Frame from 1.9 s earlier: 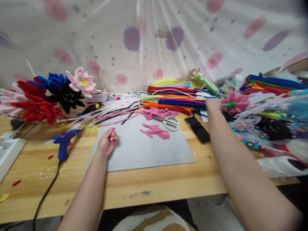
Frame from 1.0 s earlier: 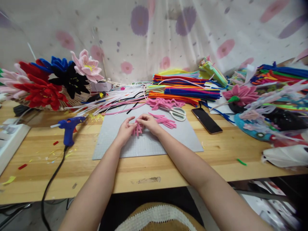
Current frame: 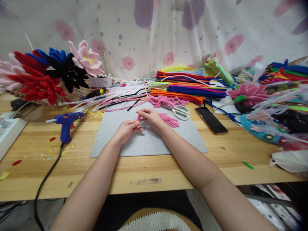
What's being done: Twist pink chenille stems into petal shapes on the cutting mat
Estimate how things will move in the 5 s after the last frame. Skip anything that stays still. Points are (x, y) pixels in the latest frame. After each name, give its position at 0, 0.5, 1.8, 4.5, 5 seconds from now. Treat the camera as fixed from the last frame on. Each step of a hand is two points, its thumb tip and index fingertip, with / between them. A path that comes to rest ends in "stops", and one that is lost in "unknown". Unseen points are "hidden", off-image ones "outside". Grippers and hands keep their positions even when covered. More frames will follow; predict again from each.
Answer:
short pink chenille stem: (139, 119) (140, 119) (136, 114) (135, 111) (132, 110)
left hand: (141, 121)/(142, 124) (139, 121)/(143, 121) (138, 119)/(140, 119) (138, 114)/(137, 117) (135, 115)/(135, 115)
right hand: (138, 113)/(138, 115) (141, 112)/(138, 113) (136, 107)/(138, 110) unknown

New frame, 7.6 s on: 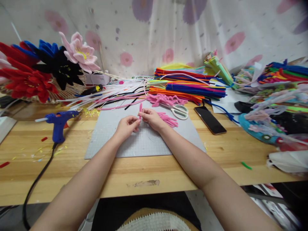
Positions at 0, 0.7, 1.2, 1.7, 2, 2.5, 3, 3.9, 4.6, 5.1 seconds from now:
short pink chenille stem: (140, 112) (140, 113) (139, 111) (140, 111) (140, 113) (140, 115) (138, 115) (141, 112) (133, 113) (139, 116)
left hand: (143, 120)/(139, 122) (139, 117)/(137, 119) (138, 112)/(138, 117) (141, 117)/(139, 118) (141, 118)/(138, 120) (141, 120)/(138, 123) (140, 121)/(138, 123) (141, 117)/(139, 116) (139, 117)/(135, 118) (141, 122)/(140, 122)
right hand: (138, 113)/(143, 116) (138, 114)/(143, 117) (137, 112)/(141, 115) (138, 114)/(143, 117) (139, 113)/(138, 116) (137, 116)/(141, 119) (136, 117)/(139, 120) (137, 113)/(143, 116) (137, 117)/(139, 121) (137, 118)/(140, 119)

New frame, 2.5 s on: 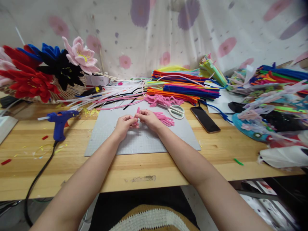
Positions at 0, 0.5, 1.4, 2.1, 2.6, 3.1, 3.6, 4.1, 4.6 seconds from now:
short pink chenille stem: (138, 114) (136, 114) (139, 111) (132, 112) (137, 115) stops
left hand: (139, 119)/(136, 122) (138, 120)/(136, 122) (139, 116)/(137, 115) (137, 116)/(133, 117) (139, 121)/(138, 122) stops

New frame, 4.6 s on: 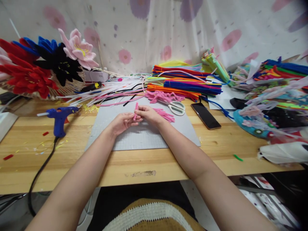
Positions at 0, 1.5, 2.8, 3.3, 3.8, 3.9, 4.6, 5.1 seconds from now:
short pink chenille stem: (136, 110) (138, 109) (137, 113) (138, 111) (137, 111) (137, 111) (140, 105) (138, 106)
left hand: (136, 115)/(138, 116) (142, 118)/(142, 117) (140, 117)/(139, 119) (138, 115)/(141, 115) (138, 117)/(139, 117) (138, 116)/(138, 117) (136, 112)/(134, 111) (135, 112)/(135, 111)

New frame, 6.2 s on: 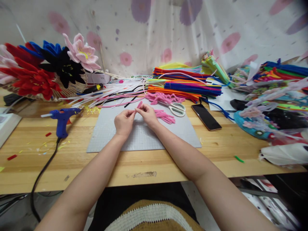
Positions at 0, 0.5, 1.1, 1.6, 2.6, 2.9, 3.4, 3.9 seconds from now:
short pink chenille stem: (139, 107) (139, 108) (132, 113) (129, 114) (133, 113) stops
left hand: (136, 112)/(135, 112) (141, 115)/(140, 116) (135, 111)/(132, 111) (133, 110)/(129, 112) (132, 110)/(131, 111) (136, 112)/(134, 113) (136, 114)/(134, 111) (136, 113)/(131, 111)
right hand: (134, 108)/(140, 111) (136, 112)/(141, 113) (133, 119)/(135, 120) (133, 118)/(136, 120) (136, 115)/(138, 117) stops

